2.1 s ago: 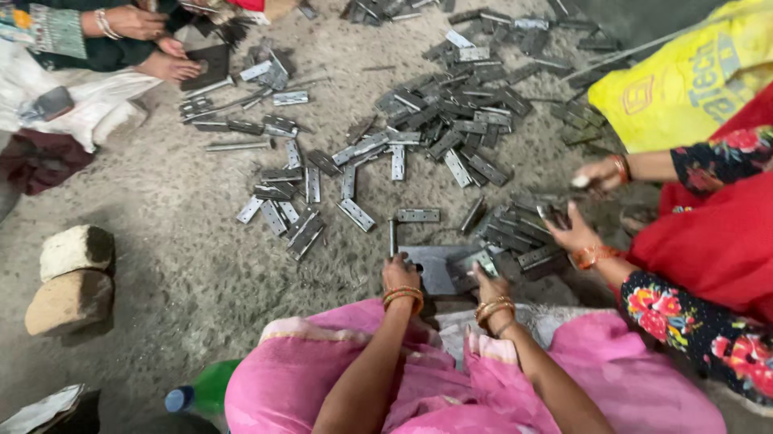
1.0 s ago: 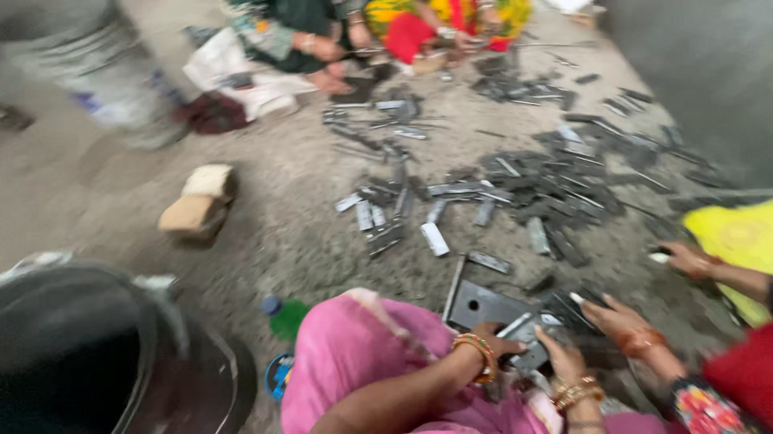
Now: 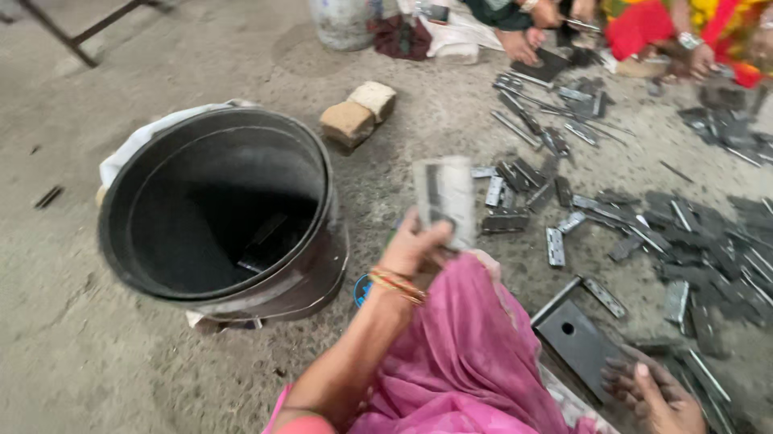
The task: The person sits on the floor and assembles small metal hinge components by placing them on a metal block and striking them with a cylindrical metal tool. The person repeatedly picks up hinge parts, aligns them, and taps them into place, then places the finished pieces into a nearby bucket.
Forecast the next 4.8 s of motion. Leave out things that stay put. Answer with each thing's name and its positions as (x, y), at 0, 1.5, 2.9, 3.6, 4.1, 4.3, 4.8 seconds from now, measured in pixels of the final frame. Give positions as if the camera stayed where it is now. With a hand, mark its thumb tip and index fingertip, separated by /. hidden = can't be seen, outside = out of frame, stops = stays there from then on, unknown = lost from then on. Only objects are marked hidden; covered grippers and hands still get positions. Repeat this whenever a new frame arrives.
left hand: (450, 226)/(444, 211) (609, 333)/(609, 335) (633, 353)/(629, 354) (633, 354)/(627, 353) (677, 372)/(683, 363) (710, 393)/(728, 369) (736, 386)/outside
right hand: (643, 367)/(628, 354) (680, 392)/(678, 389) (677, 390)/(679, 387) (688, 391)/(689, 390) (745, 405)/(764, 423) (760, 413)/outside (747, 418)/outside

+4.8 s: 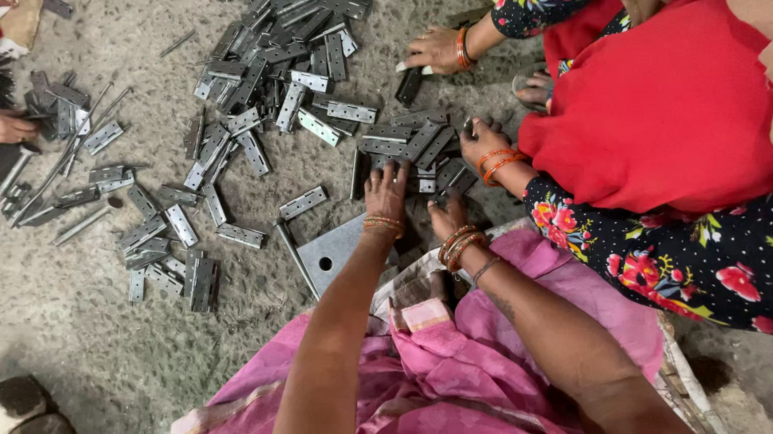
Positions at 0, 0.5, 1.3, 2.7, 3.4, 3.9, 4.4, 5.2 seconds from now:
stack of dark metal hinges: hidden (431, 188) (439, 185) (407, 213) (412, 223) (375, 232) (369, 257) (365, 261)
left hand: (396, 195)/(403, 155) (413, 205)/(410, 193) (421, 179)/(418, 149) (376, 195)/(365, 194) (405, 227)/(392, 229) (385, 252)/(354, 230) (368, 268)/(342, 239) (300, 298)/(293, 286)
right hand: (425, 198)/(448, 181) (422, 193)/(434, 199) (429, 186)/(441, 173) (424, 206)/(445, 193) (407, 206)/(408, 200) (374, 239)/(376, 211) (386, 263)/(366, 242) (370, 269)/(358, 247)

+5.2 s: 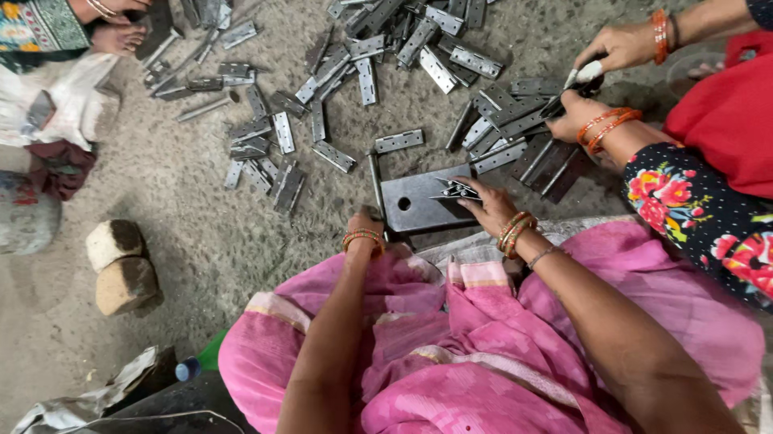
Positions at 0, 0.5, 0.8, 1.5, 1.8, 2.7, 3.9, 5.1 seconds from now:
long steel bolt tool: (378, 193) (376, 189) (368, 186) (398, 181) (434, 186) (431, 185) (437, 194) (443, 200)
left hand: (378, 213)/(375, 201) (382, 207)/(374, 196) (375, 194)/(369, 192) (405, 210)/(406, 193) (427, 221)/(428, 211) (422, 219)/(416, 198) (423, 225)/(422, 206) (430, 225)/(430, 211)

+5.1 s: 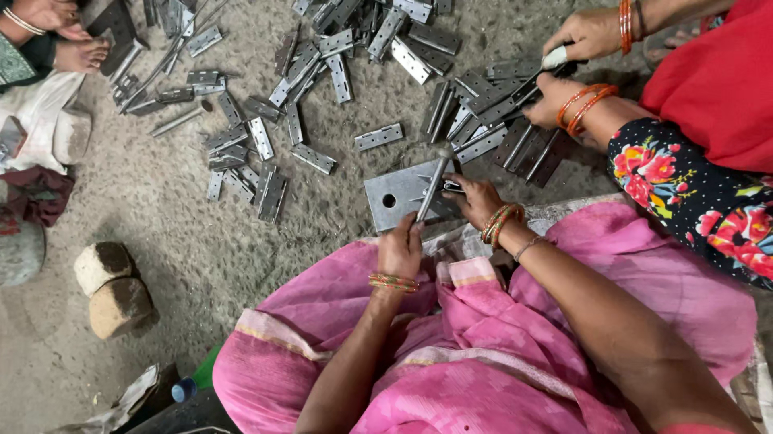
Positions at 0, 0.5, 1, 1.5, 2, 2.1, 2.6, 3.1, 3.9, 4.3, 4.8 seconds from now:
long steel bolt tool: (430, 195) (435, 196) (416, 179) (343, 202) (337, 208) stops
stack of dark metal hinges: (442, 189) (439, 187) (441, 188) (440, 187) (439, 182) (440, 182) (458, 192) (466, 204) (406, 214) (403, 243) (347, 226)
left hand: (416, 225)/(416, 210) (419, 226)/(417, 209) (403, 214)/(403, 206) (350, 217)/(341, 210) (408, 205)/(375, 168) (423, 209)/(400, 164) (449, 200)/(448, 175) (448, 208)/(454, 189) (409, 191)/(392, 178) (378, 228)/(367, 222) (297, 232)/(301, 224)
right hand: (447, 193)/(442, 173) (445, 192)/(446, 173) (450, 194)/(445, 171) (446, 192)/(441, 171) (450, 192)/(441, 172) (448, 192)/(439, 170) (462, 197)/(452, 171) (466, 217)/(463, 185) (501, 234)/(503, 220) (505, 248)/(507, 227) (508, 234)/(510, 218)

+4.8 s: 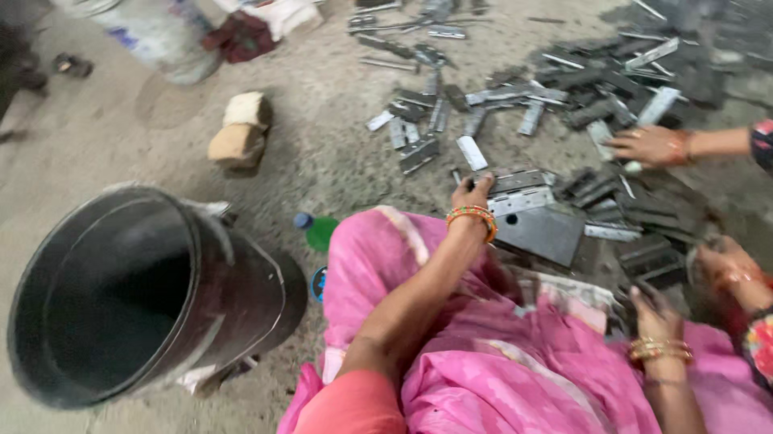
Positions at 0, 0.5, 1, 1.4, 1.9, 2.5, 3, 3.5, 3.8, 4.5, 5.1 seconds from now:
stack of dark metal hinges: (519, 193) (178, 186) hidden hidden hidden hidden hidden hidden hidden hidden hidden
dark open metal hinge: hidden hidden hidden hidden hidden (618, 202) (622, 207) (629, 217) (631, 225) (540, 177) (538, 176)
left hand: (490, 170)/(480, 172) (138, 205)/(144, 209) (203, 189)/(154, 166) (492, 179)/(502, 142) (519, 202)/(524, 185) (522, 173)/(525, 157) (524, 178)/(527, 162) (518, 183)/(522, 169) (518, 187)/(520, 174) (520, 196)/(524, 181) (523, 189)/(523, 176)
right hand: (630, 280)/(635, 273) (622, 267)/(606, 266) (632, 274)/(634, 269) (627, 288)/(633, 280) (624, 249)/(643, 246) (583, 196)/(654, 214) (594, 209)/(641, 207) (603, 220)/(650, 213) (624, 226)/(667, 213) (525, 183)/(528, 166) (592, 203)/(644, 206)

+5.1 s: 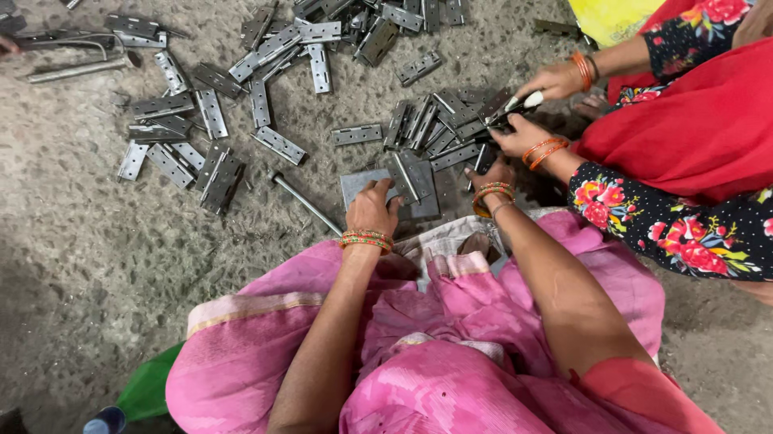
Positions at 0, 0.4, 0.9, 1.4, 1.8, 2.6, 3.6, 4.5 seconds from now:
open steel hinge: (479, 163) (483, 164) (438, 194) (411, 207) (387, 197) (383, 179) (380, 182) (385, 188)
shiny perforated metal hinge: (454, 157) (454, 157) (454, 157) (454, 157) (454, 157) (454, 157) (454, 171) (402, 195)
left hand: (400, 198)/(391, 183) (397, 200)/(388, 183) (407, 204)/(394, 191) (402, 208)/(397, 196) (384, 197)/(376, 189) (395, 205)/(393, 192) (396, 207)/(391, 191) (397, 201)/(385, 197)
right hand: (460, 164)/(502, 144) (472, 171)/(495, 160) (428, 168)/(432, 170) (413, 179)/(405, 183) (428, 173)/(425, 165) (465, 153)/(480, 141) (465, 156)/(466, 159) (415, 209)/(418, 186)

